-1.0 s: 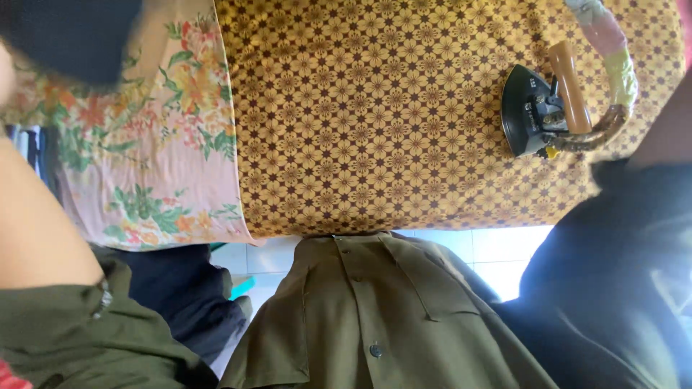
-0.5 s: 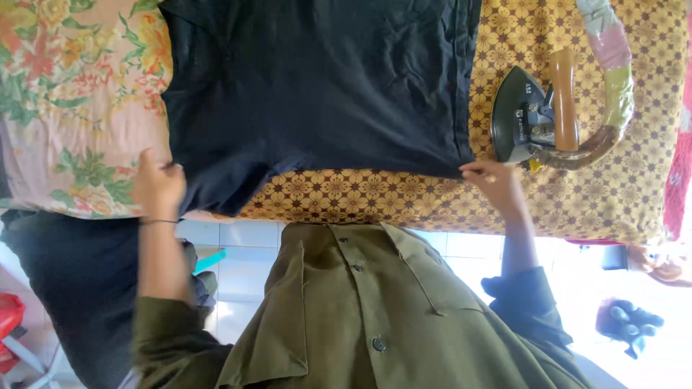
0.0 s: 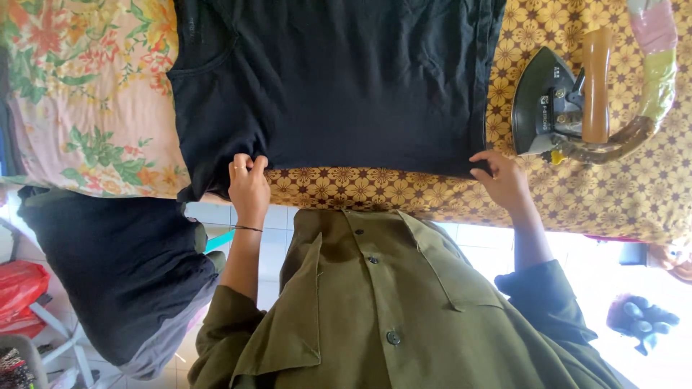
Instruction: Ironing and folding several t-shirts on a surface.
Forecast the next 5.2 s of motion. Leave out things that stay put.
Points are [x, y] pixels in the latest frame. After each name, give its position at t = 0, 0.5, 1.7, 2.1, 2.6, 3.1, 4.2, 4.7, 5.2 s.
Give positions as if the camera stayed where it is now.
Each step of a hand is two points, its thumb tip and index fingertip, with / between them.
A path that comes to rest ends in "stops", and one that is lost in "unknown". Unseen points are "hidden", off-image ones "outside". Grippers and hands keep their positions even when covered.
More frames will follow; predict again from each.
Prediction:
black t-shirt: [335, 70] [339, 60] [334, 62] [329, 62] [361, 61] stops
steam iron with wooden handle and hose: [557, 103] [557, 103] [420, 129] [480, 147] [392, 146] [354, 100] [221, 111] [204, 67] [501, 112]
left hand: [258, 169]/[265, 164] [368, 168]/[364, 135] [333, 182]/[336, 172] [273, 165]/[260, 159] [266, 172]/[263, 167] [276, 179]/[273, 175] [189, 127]/[185, 134] [202, 172]/[202, 180] [204, 175]/[205, 185]
right hand: [474, 170]/[475, 158] [420, 138]/[442, 100] [407, 130]/[419, 137] [473, 155]/[489, 160] [385, 150]/[400, 155] [347, 94]/[361, 93] [227, 125]/[251, 116] [194, 63]/[219, 59] [535, 90]/[525, 115]

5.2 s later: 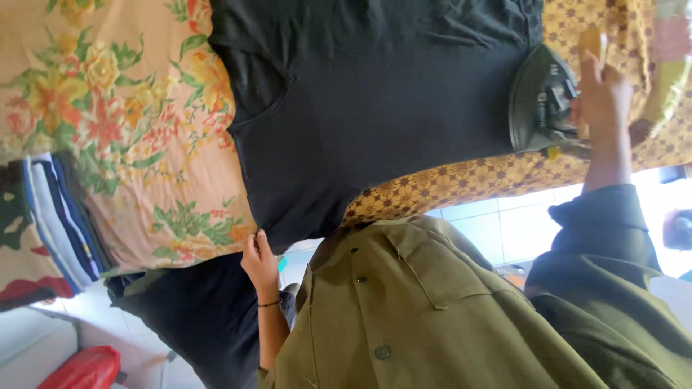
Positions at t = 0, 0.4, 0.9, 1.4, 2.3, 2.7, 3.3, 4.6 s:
black t-shirt: [373, 81] [373, 81] [373, 81] [373, 81] outside outside [406, 105] [405, 109]
steam iron with wooden handle and hose: [554, 99] [425, 166] [448, 83] [657, 64] [656, 9] stops
left hand: [261, 232]/[263, 240] [252, 226]/[250, 229] [262, 225]/[259, 231] [258, 238]/[251, 241] [178, 8]/[179, 17] outside [283, 221]/[282, 228] [348, 8]/outside
right hand: [580, 56]/[574, 84] [408, 173]/[419, 179] [401, 72]/[415, 63] [675, 29]/[667, 33] outside unknown

